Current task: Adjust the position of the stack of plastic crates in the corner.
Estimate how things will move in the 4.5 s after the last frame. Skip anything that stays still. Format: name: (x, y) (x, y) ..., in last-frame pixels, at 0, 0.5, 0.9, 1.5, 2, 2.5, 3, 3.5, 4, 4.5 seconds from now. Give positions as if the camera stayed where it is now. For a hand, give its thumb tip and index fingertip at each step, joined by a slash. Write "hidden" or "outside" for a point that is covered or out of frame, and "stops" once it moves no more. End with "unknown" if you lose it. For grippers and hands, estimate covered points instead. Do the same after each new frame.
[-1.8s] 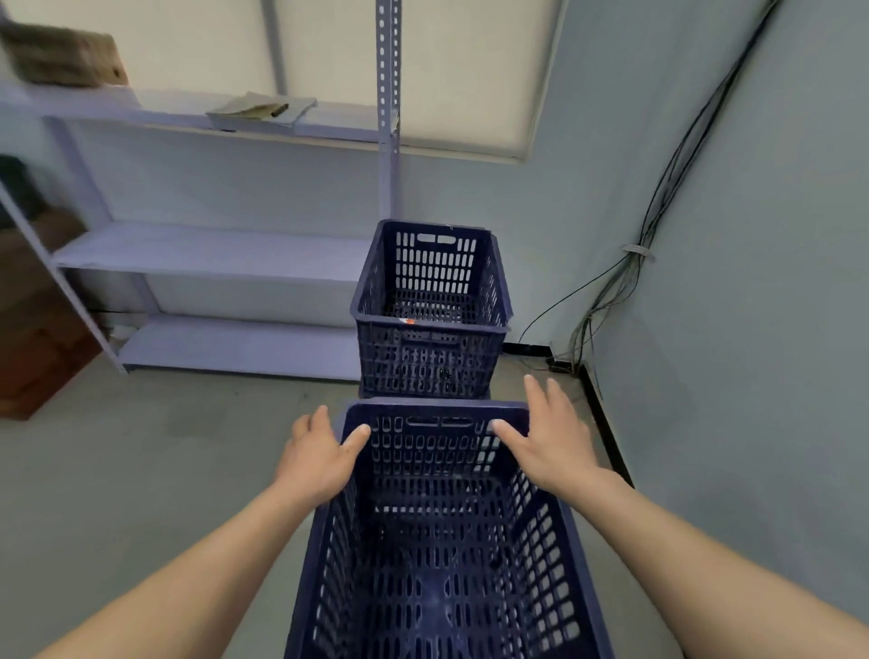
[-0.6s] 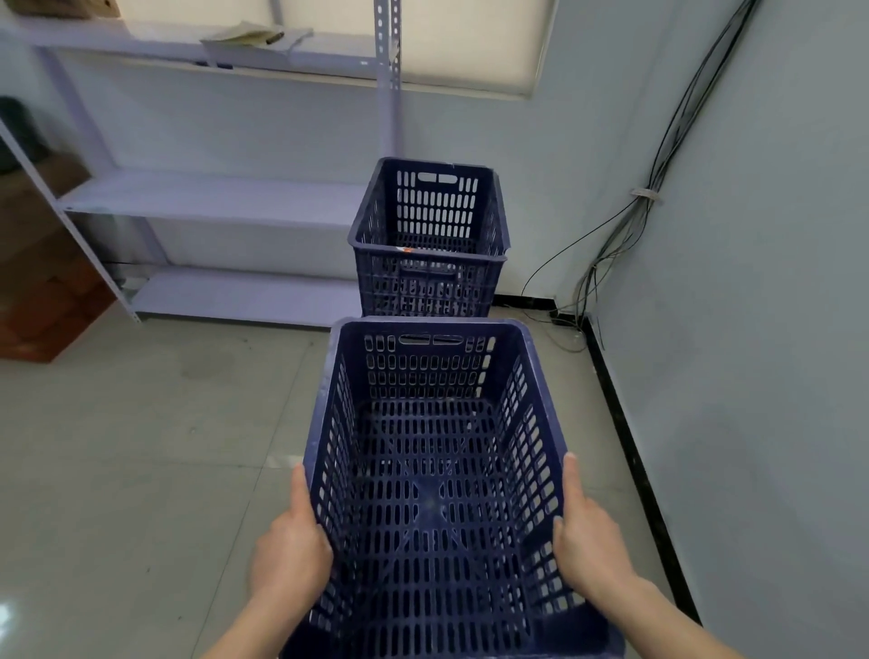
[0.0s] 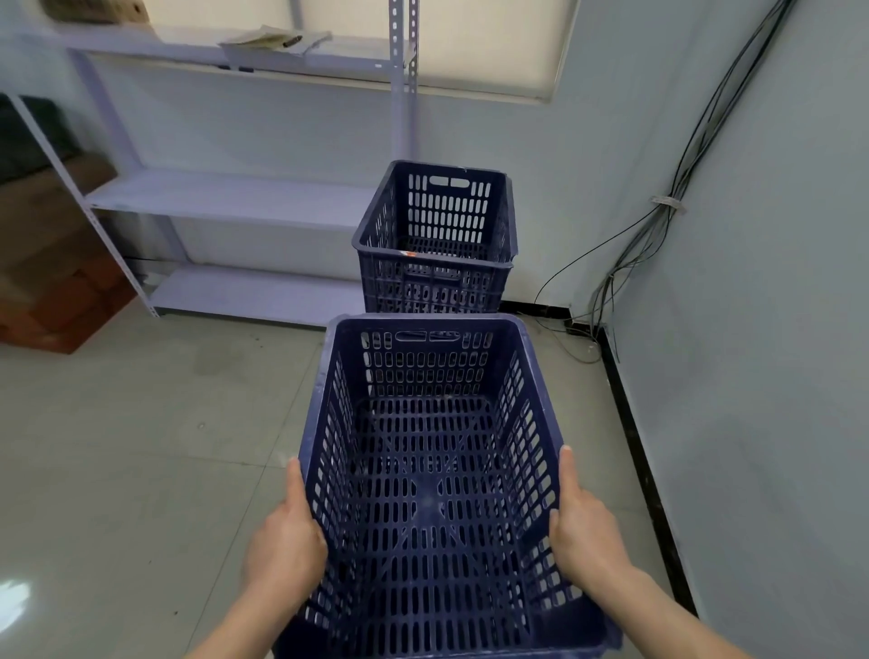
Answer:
stack of blue plastic crates: (432, 492) (427, 485) (415, 484) (405, 481) (430, 487) (426, 485) (384, 485) (383, 484) (374, 478) (386, 478)
left hand: (300, 519)/(274, 455) (296, 501)/(270, 437) (282, 490)/(268, 425) (274, 490)/(258, 428) (305, 522)/(279, 460) (301, 518)/(278, 450) (260, 465)/(246, 407) (253, 478)/(238, 420) (250, 480)/(242, 414) (268, 496)/(250, 429)
right hand: (559, 506)/(581, 438) (551, 501)/(573, 435) (538, 511)/(563, 443) (528, 508)/(552, 440) (556, 494)/(572, 429) (553, 498)/(572, 434) (494, 532)/(531, 461) (496, 533)/(529, 459) (498, 516)/(528, 453) (519, 498)/(548, 437)

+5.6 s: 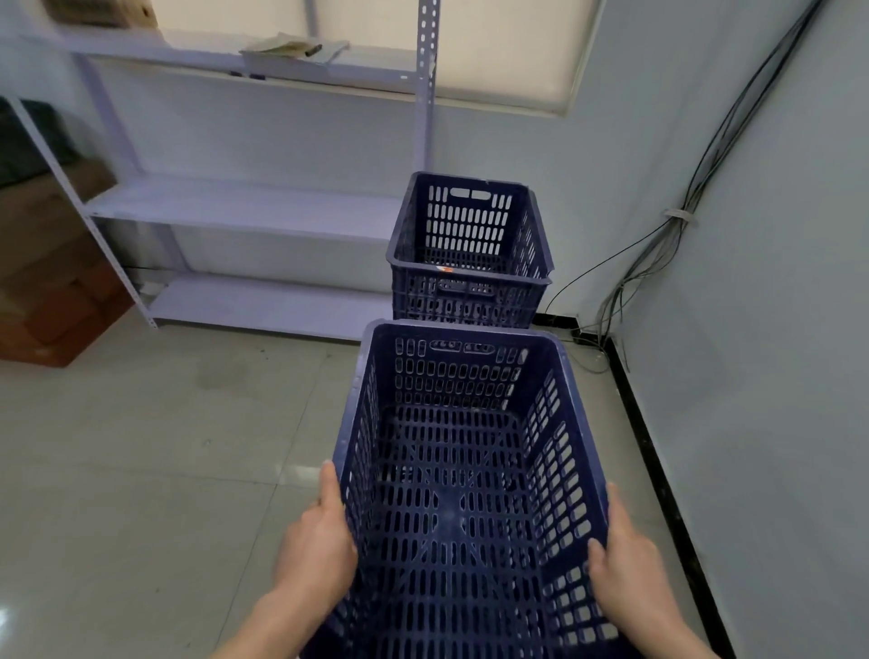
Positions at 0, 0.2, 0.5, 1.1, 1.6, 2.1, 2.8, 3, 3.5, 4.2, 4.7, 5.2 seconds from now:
stack of blue plastic crates: (459, 503) (462, 500) (461, 493) (459, 480) (448, 464) (441, 449) (443, 442) (445, 444) (446, 440) stops
left hand: (330, 532)/(309, 454) (339, 503)/(324, 434) (342, 491)/(327, 428) (333, 487)/(318, 426) (325, 458)/(312, 401) (324, 441)/(314, 385) (331, 438)/(318, 381) (334, 438)/(319, 381) (335, 439)/(321, 382) stops
right hand: (589, 535)/(615, 473) (592, 540)/(614, 479) (594, 529)/(622, 471) (584, 501)/(598, 443) (562, 490)/(584, 434) (560, 474)/(583, 422) (560, 464)/(581, 415) (565, 462)/(582, 412) (563, 459)/(580, 412) (563, 463)/(586, 416) stops

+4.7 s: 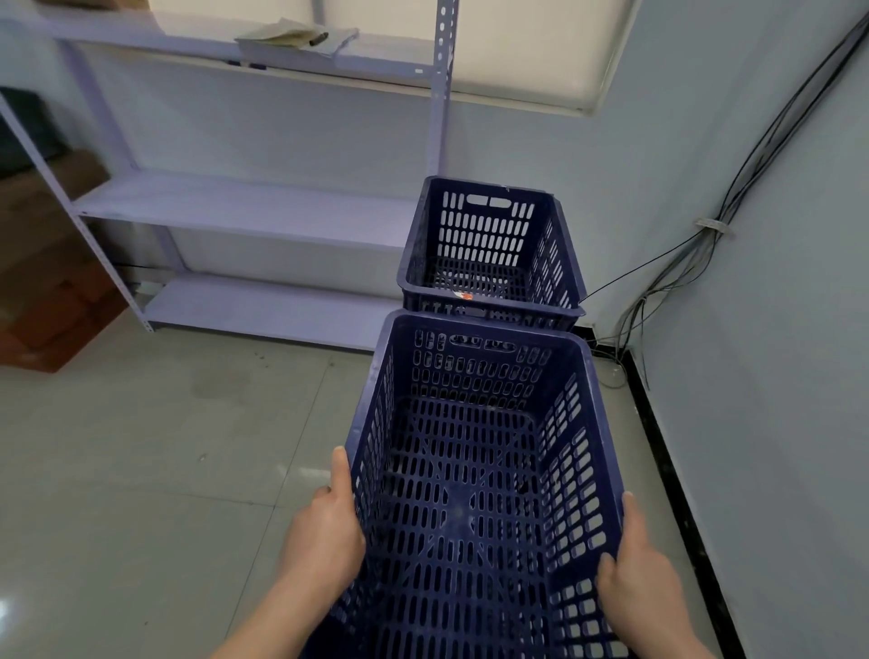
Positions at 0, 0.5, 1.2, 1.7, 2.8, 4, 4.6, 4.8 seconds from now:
left hand: (341, 508)/(324, 438) (344, 509)/(324, 438) (352, 508)/(332, 439) (324, 572)/(319, 489) outside/(128, 485) (122, 367)/(7, 78) (81, 222)/(76, 97) (114, 213)/(112, 106)
right hand: (605, 546)/(633, 487) (610, 552)/(637, 492) (614, 557)/(632, 492) (614, 563)/(628, 495) (552, 652)/(657, 455) (609, 321)/(761, 71) (384, 238)/(491, 115) (384, 219)/(479, 113)

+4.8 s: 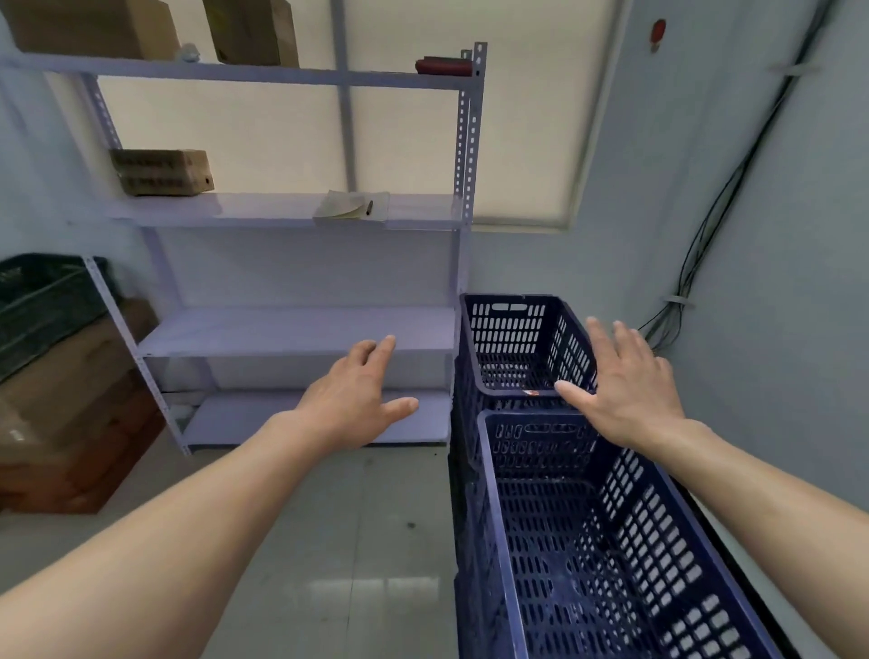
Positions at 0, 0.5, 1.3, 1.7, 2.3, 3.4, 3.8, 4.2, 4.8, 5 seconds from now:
crate stack with orange sticker: (523, 360) (523, 360) (523, 360) (523, 360) (523, 360) (500, 357) stops
left hand: (415, 396)/(387, 330) (396, 339)/(381, 296) (435, 289)/(435, 264) (455, 292)/(465, 270) (470, 313)/(483, 299) (467, 338)/(467, 333) stops
right hand: (556, 375)/(596, 313) (534, 333)/(570, 296) (538, 311)/(581, 289) (541, 337)/(586, 328) (529, 372)/(575, 374) (524, 401)/(557, 404) (520, 401)/(553, 406) (524, 402)/(557, 407) (522, 404)/(516, 408) (520, 400)/(520, 411)

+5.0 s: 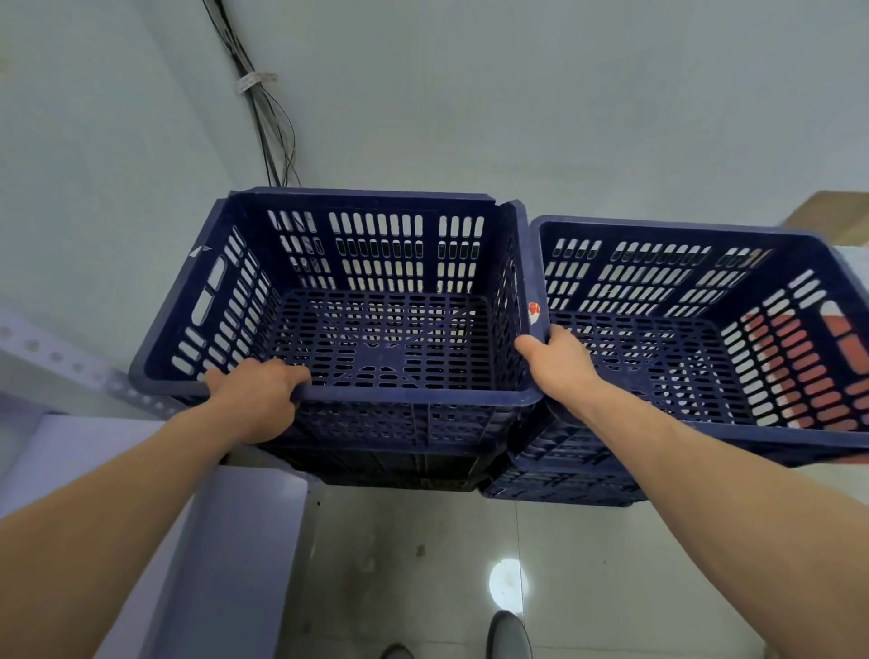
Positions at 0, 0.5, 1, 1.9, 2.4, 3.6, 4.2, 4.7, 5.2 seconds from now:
stack of blue plastic crates: (659, 364) (659, 364) (659, 364) (659, 364) (659, 364) (659, 364) (678, 359) (680, 363) (670, 396)
left hand: (285, 395)/(296, 400) (279, 396)/(304, 400) (272, 394)/(302, 400) (290, 401)/(309, 372) (284, 405)/(308, 403) (309, 404)/(324, 359) (429, 402)/(439, 403) (435, 401)/(440, 401) (399, 420)/(411, 358)
right hand: (518, 339)/(523, 347) (518, 368)/(548, 307) (522, 368)/(546, 304) (527, 368)/(544, 303) (522, 364)/(552, 310) (516, 359)/(546, 303) (543, 417)/(567, 419) (555, 458)/(581, 442) (581, 475)/(593, 397)

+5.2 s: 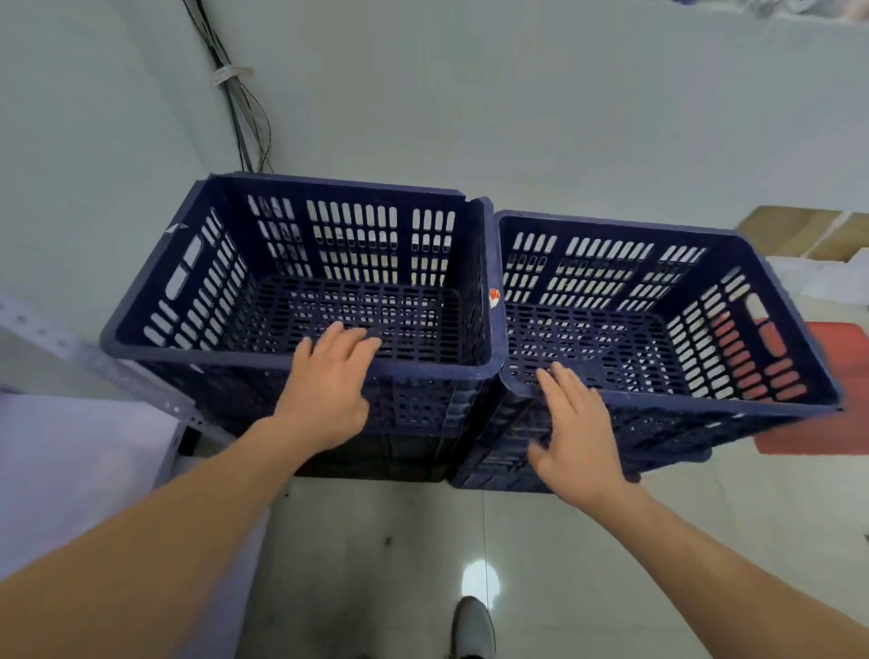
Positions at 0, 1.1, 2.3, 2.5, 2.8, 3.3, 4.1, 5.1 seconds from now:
stack of blue plastic crates: (618, 360) (618, 360) (618, 360) (618, 360) (602, 376) (598, 374) (600, 378) (564, 394)
left hand: (360, 390)/(373, 334) (327, 479)/(324, 414) (512, 441)/(481, 412) (512, 439)/(494, 413) (505, 432)/(482, 418) (502, 437)/(475, 432) (503, 433)/(486, 415) (475, 462)/(462, 449)
right hand: (529, 443)/(541, 372) (562, 541)/(569, 465) (709, 487)/(755, 464) (705, 474)/(747, 453) (697, 454)/(718, 434) (685, 451)/(706, 429) (690, 463)/(701, 446) (620, 481)/(625, 474)

